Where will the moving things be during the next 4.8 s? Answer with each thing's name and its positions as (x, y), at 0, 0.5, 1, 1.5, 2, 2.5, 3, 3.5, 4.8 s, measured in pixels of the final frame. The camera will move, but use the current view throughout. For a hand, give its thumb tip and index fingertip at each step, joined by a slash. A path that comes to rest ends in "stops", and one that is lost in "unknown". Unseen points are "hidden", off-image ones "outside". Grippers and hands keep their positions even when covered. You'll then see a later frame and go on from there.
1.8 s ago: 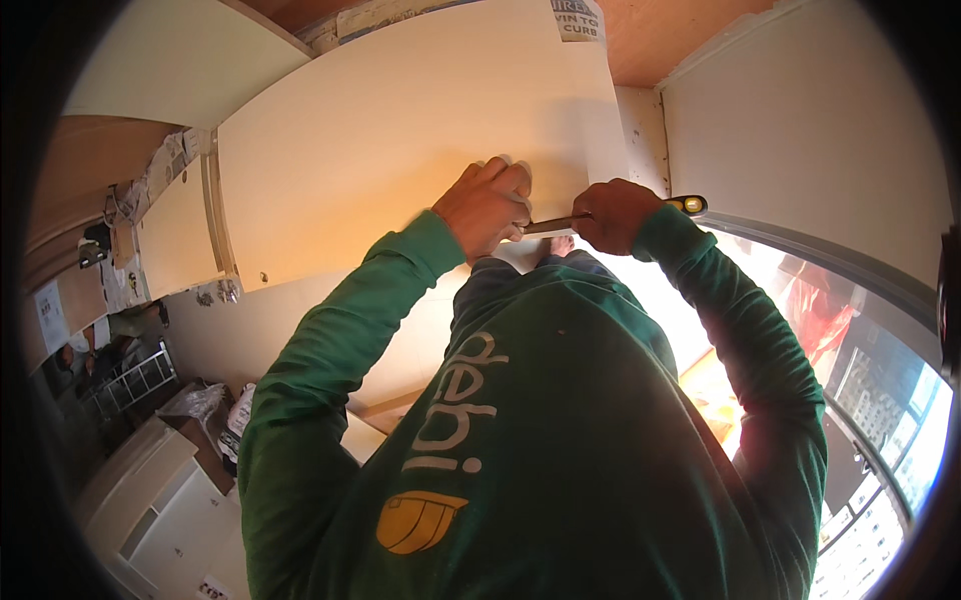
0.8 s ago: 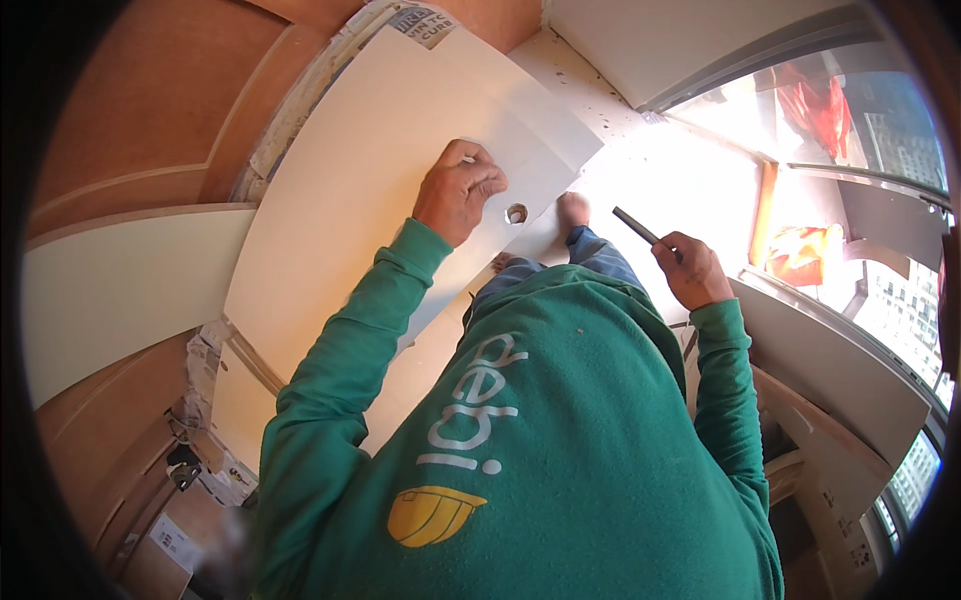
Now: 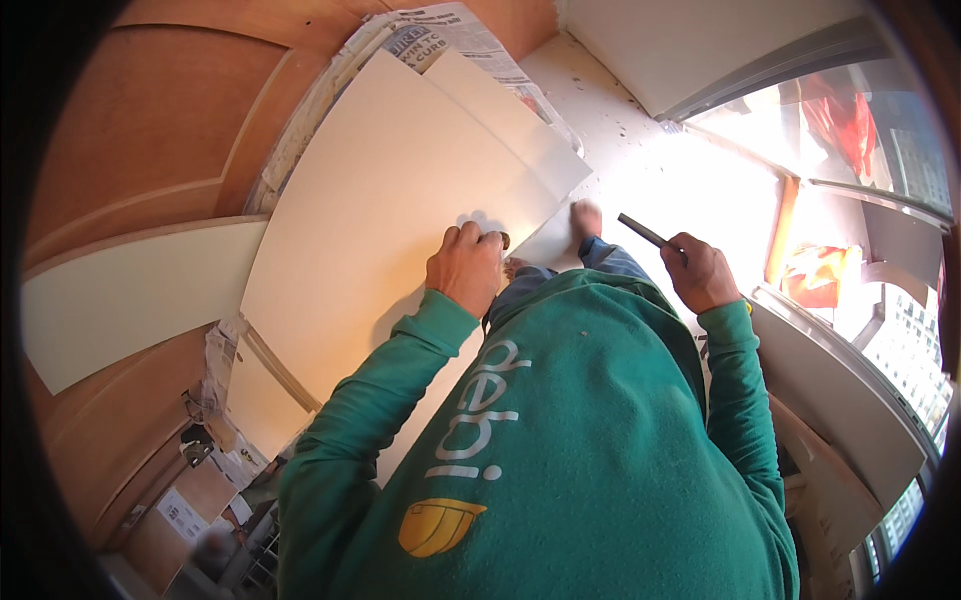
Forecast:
chisel with black and yellow handle: (691, 265) (653, 223) (556, 167) (594, 230) (586, 268) (602, 256) (599, 258) (596, 257) (606, 228)
left hand: (496, 251)/(496, 246) (494, 249)/(488, 238) (510, 262)/(486, 242) (514, 260)/(489, 233) (526, 247)/(511, 184) (532, 253)/(528, 182) (528, 249)/(525, 183) (526, 245)/(523, 183) (520, 239)/(516, 173)
right hand: (667, 250)/(671, 253) (624, 225)/(623, 220) (541, 209)/(540, 208) (578, 237)/(542, 220) (558, 269)/(528, 244) (573, 254)/(540, 239) (570, 255)/(542, 241) (566, 259)/(535, 244) (566, 235)/(547, 223)

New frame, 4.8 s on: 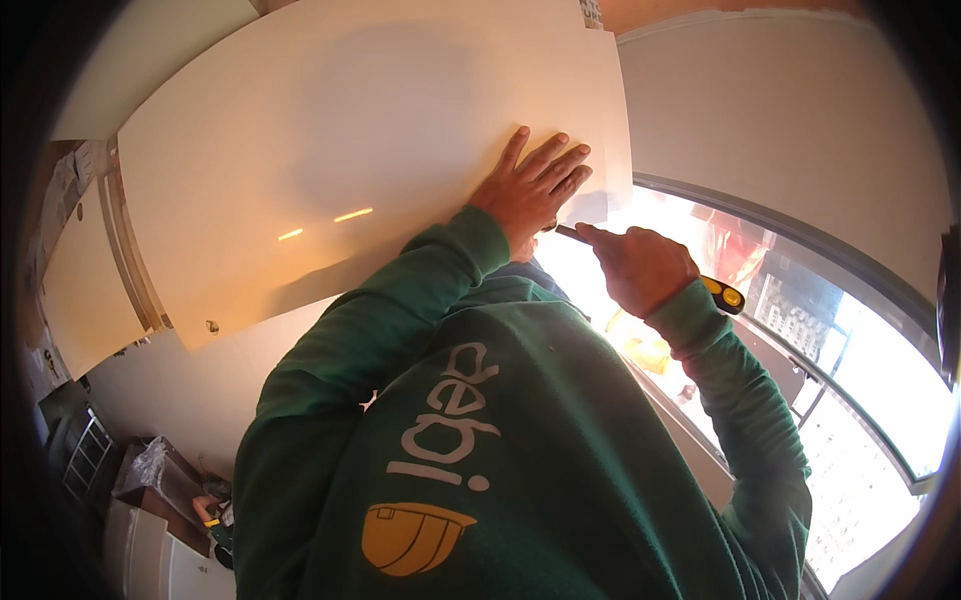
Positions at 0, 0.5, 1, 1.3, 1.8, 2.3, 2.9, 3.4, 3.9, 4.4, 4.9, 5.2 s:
chisel with black and yellow handle: (649, 265) (648, 235) (652, 232) (657, 218) (654, 212) (654, 203) (653, 198) (660, 195) (654, 180) (649, 170) (638, 162) (682, 201)
left hand: (530, 221)/(585, 169) (529, 224)/(583, 176) (528, 245)/(511, 238) (504, 227)/(505, 243) (503, 200)/(493, 208) (502, 203)/(493, 205) (500, 205)/(498, 207) (503, 203)/(497, 204) (504, 201)/(497, 204) (503, 199)/(498, 203) (506, 209)/(501, 222) (551, 223)/(540, 223)
right hand: (608, 250)/(588, 228) (605, 234)/(585, 219) (611, 220)/(599, 196) (615, 222)/(583, 202) (599, 220)/(573, 208) (600, 211)/(574, 201) (602, 208)/(578, 199) (604, 206)/(581, 195) (602, 198)/(581, 189) (595, 192)/(579, 179) (592, 192)/(578, 178) (639, 198)/(625, 181)

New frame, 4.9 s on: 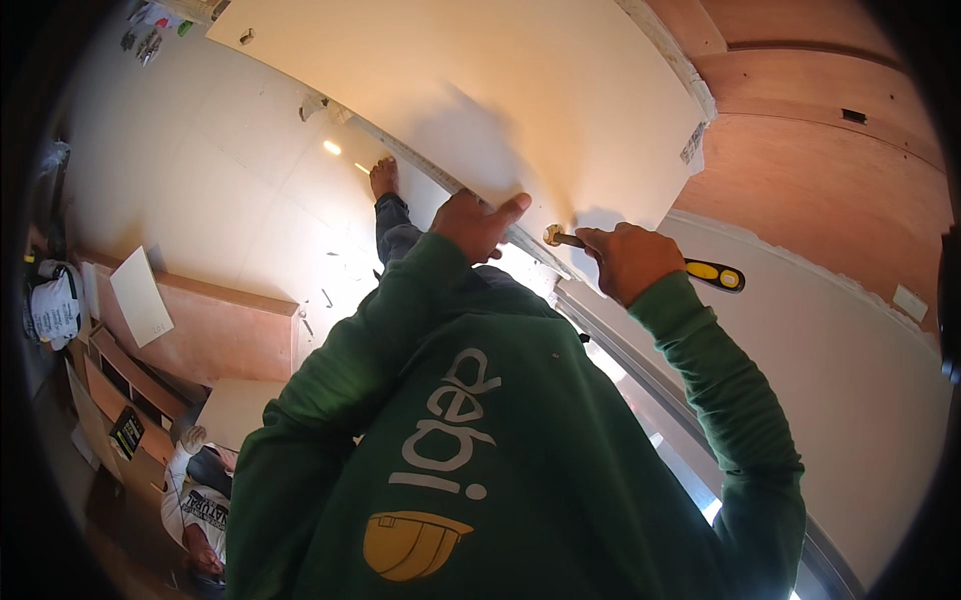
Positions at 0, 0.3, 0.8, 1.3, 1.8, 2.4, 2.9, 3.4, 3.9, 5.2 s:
chisel with black and yellow handle: (649, 258) (661, 310) (632, 355) (617, 328) (629, 344) (634, 296) (639, 275) (640, 288) (649, 266) (659, 257)
left hand: (529, 204)/(506, 218) (554, 244)/(540, 240) (533, 247)/(525, 239) (565, 225)/(553, 224) (520, 223)/(487, 225) (522, 200)/(509, 210) (526, 202)/(510, 207) (528, 203)/(512, 206) stops
right hand: (597, 252)/(592, 238) (632, 282)/(627, 266) (624, 329)/(625, 314) (601, 308)/(600, 282) (608, 321)/(604, 284) (594, 275)/(575, 253) (599, 262)/(577, 244) (594, 264)/(581, 252) (600, 253)/(593, 237) (601, 245)/(617, 245)

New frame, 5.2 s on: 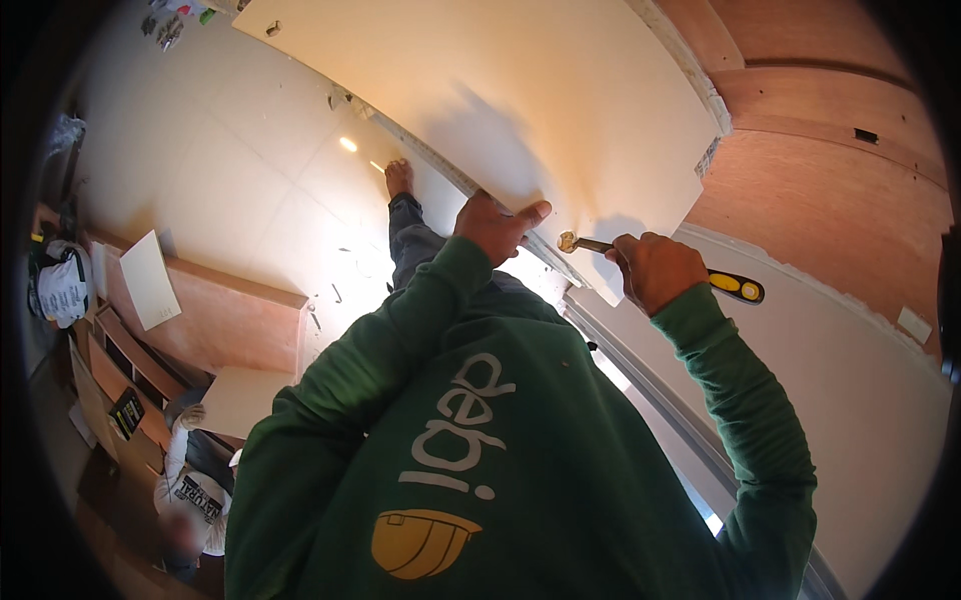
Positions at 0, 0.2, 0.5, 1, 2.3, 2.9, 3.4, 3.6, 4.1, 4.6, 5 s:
chisel with black and yellow handle: (670, 268) (671, 259) (669, 236) (657, 217) (649, 195) (599, 347) (539, 346) (524, 350) (523, 352) (506, 352) (528, 352)
cream cabinet door panel with hinge holes: (490, 72) (493, 74) (491, 77) (495, 79) (497, 87) (518, 81) stops
left hand: (549, 206)/(527, 206) (548, 206)/(525, 206) (546, 206)/(522, 205) (543, 205)/(513, 204) (544, 205)/(513, 206) (514, 216)/(480, 231) (512, 243)/(592, 212) (513, 240)/(596, 217) (513, 241)/(596, 220) (512, 242)/(592, 220) (537, 268)/(597, 224)
right hand: (613, 254)/(628, 255) (615, 251)/(626, 250) (615, 244)/(621, 241) (599, 235)/(612, 236) (608, 223)/(617, 221) (589, 316)/(586, 309) (550, 299)/(564, 268) (541, 304)/(562, 282) (534, 307)/(560, 278) (524, 297)/(542, 278) (536, 302)/(544, 280)

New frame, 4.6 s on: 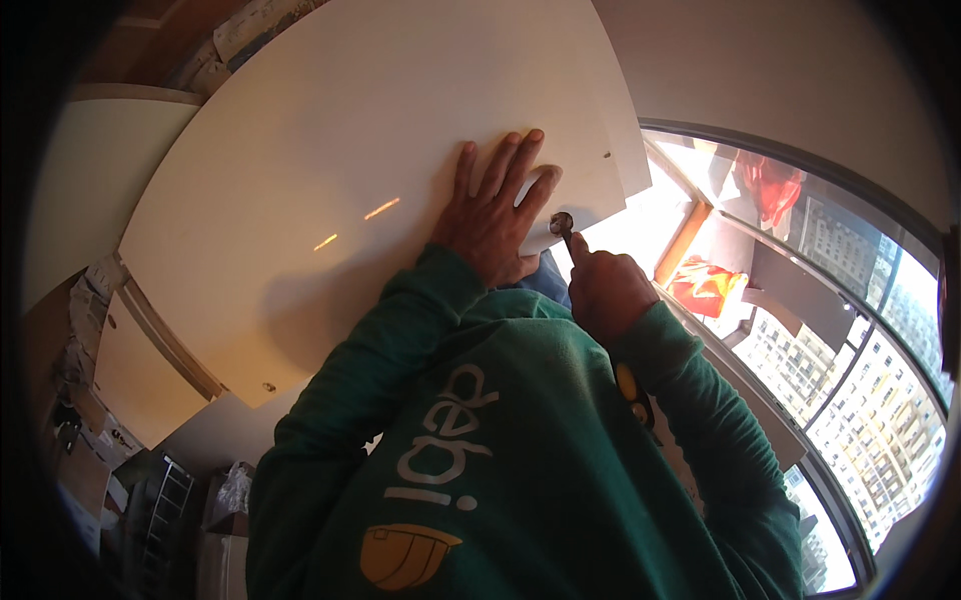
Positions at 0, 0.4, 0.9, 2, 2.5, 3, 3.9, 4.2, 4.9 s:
chisel with black and yellow handle: (610, 328) (621, 325) (638, 308) (645, 293) (651, 287) (653, 263) (650, 297) (631, 313) (610, 328)
left hand: (530, 252)/(552, 170) (565, 249)/(559, 167) (564, 240)/(584, 156) (557, 243)/(590, 166) (558, 242)/(591, 167) (557, 242)/(591, 170) (538, 252)/(537, 189) (526, 251)/(541, 184) (530, 250)/(546, 184)
right hand: (581, 279)/(578, 238) (592, 283)/(580, 250) (590, 277)/(570, 245) (613, 284)/(575, 241) (595, 293)/(588, 251) (616, 260)/(596, 238) (618, 271)/(608, 255) (607, 277)/(590, 253) (587, 273)/(571, 246)

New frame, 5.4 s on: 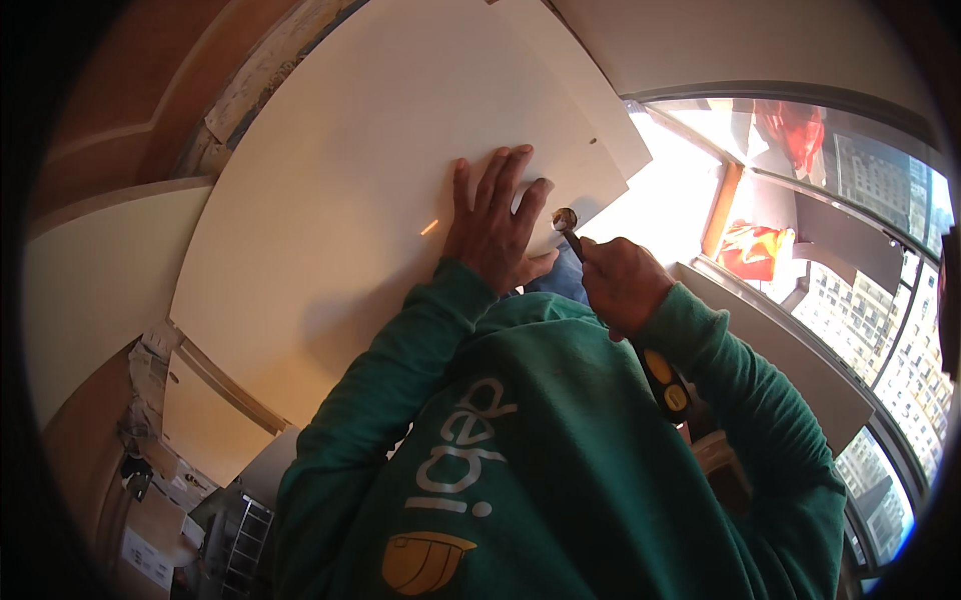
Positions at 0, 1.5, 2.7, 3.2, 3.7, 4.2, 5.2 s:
chisel with black and yellow handle: (626, 322) (667, 282) (582, 328) (565, 327) (563, 327) (576, 323) (575, 322)
right hand: (590, 276)/(578, 265) (613, 247)/(591, 241) (576, 260)/(546, 264) (563, 259)/(536, 257) (548, 308)/(551, 286) (549, 304)/(545, 296) (545, 290)/(552, 283)

